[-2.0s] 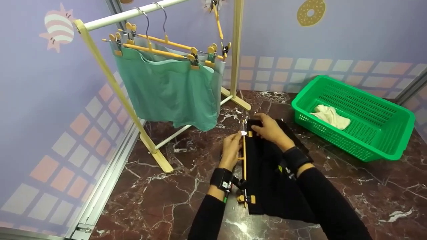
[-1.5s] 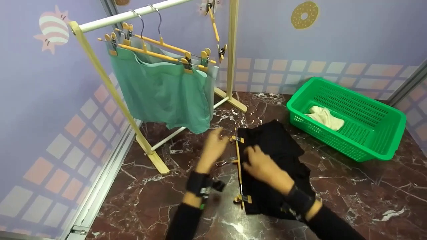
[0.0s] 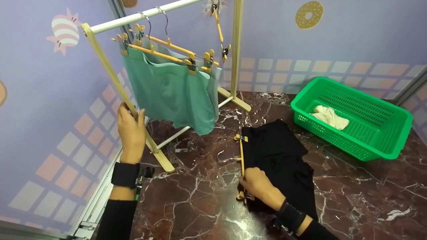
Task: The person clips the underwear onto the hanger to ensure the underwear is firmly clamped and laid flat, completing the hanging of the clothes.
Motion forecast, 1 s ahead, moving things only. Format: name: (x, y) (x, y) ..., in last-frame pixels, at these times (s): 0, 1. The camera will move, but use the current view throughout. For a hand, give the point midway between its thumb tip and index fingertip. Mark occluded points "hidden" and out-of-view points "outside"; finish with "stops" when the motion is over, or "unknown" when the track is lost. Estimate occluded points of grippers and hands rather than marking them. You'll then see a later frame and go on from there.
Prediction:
right hand: (242, 179) (244, 155)

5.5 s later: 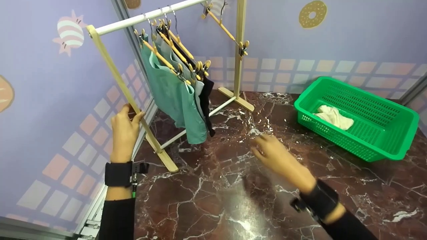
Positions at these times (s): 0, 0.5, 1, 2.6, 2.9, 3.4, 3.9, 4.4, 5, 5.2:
cream underwear: (334, 118) (334, 118) (334, 118) (334, 118) (334, 118) (334, 118) (324, 111) (324, 112) (325, 112) (332, 115)
left hand: (139, 108) (137, 108) (179, 142) (297, 112) (304, 113) (307, 115) stops
right hand: (248, 143) (280, 171) (292, 178) (296, 186) (307, 179) (339, 124) (324, 114) (318, 112) (327, 106) (333, 101)

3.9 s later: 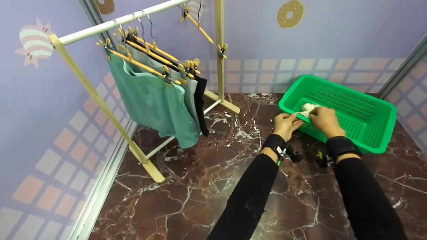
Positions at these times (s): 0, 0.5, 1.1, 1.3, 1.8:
cream underwear: (308, 109) (308, 110) (309, 110) (316, 112) (332, 107)
right hand: (308, 112) (302, 110) (311, 104) (315, 99) (347, 85)

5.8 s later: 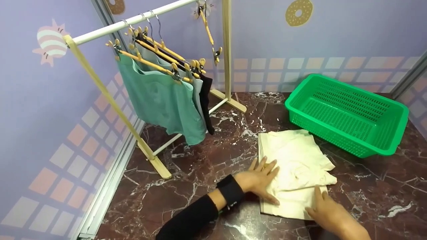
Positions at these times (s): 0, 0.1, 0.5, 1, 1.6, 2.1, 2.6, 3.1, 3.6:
cream underwear: (296, 172) (296, 172) (295, 173) (294, 174) (290, 169) (293, 177) (289, 174) (281, 177) (281, 177)
left hand: (278, 183) (276, 182) (275, 182) (267, 170) (138, 121) (119, 114) (124, 115) (126, 116) unknown
right hand: (309, 192) (311, 196) (312, 196) (306, 197) (286, 179) (270, 165) (259, 158) (251, 126) unknown

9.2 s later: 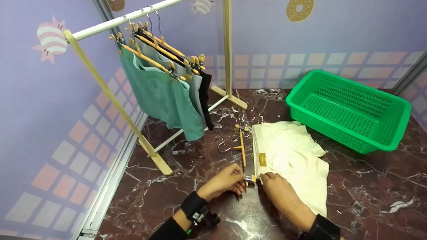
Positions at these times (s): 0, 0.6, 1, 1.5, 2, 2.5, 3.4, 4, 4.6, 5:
cream underwear: (291, 165) (291, 163) (291, 162) (291, 163) (290, 162) (287, 162) (281, 166) (279, 170) (275, 167) (270, 167)
left hand: (243, 173) (247, 180) (247, 177) (247, 176) (247, 177) (249, 177) (238, 181) (235, 145) (230, 127) (228, 127)
right hand: (261, 177) (261, 175) (262, 173) (262, 173) (261, 174) (259, 175) (291, 207) (270, 166) (256, 126) (254, 129)

